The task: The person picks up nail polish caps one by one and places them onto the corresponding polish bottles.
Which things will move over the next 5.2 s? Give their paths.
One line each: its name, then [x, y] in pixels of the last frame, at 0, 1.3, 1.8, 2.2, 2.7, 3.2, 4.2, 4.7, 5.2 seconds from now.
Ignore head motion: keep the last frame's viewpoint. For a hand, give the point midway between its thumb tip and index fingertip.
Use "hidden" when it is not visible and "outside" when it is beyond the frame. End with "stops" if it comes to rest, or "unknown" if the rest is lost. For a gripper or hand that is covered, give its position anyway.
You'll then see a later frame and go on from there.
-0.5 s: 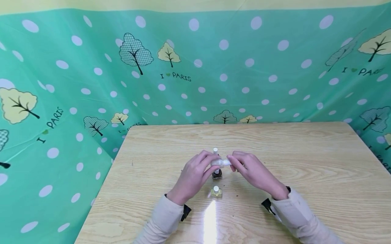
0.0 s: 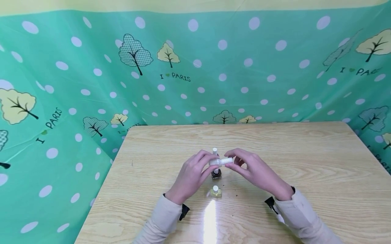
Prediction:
pale nail polish bottle with white cap: [219, 162] [217, 163] [219, 163] [218, 161] [217, 157] [216, 152] [207, 142] [208, 147] [208, 147]
left hand: [216, 164] [217, 165] [218, 164] [217, 162] [216, 159] [214, 156] [203, 145] [204, 149] [205, 149]
right hand: [224, 163] [225, 165] [229, 166] [226, 164] [224, 159] [223, 152] [228, 152] [232, 158] [235, 161]

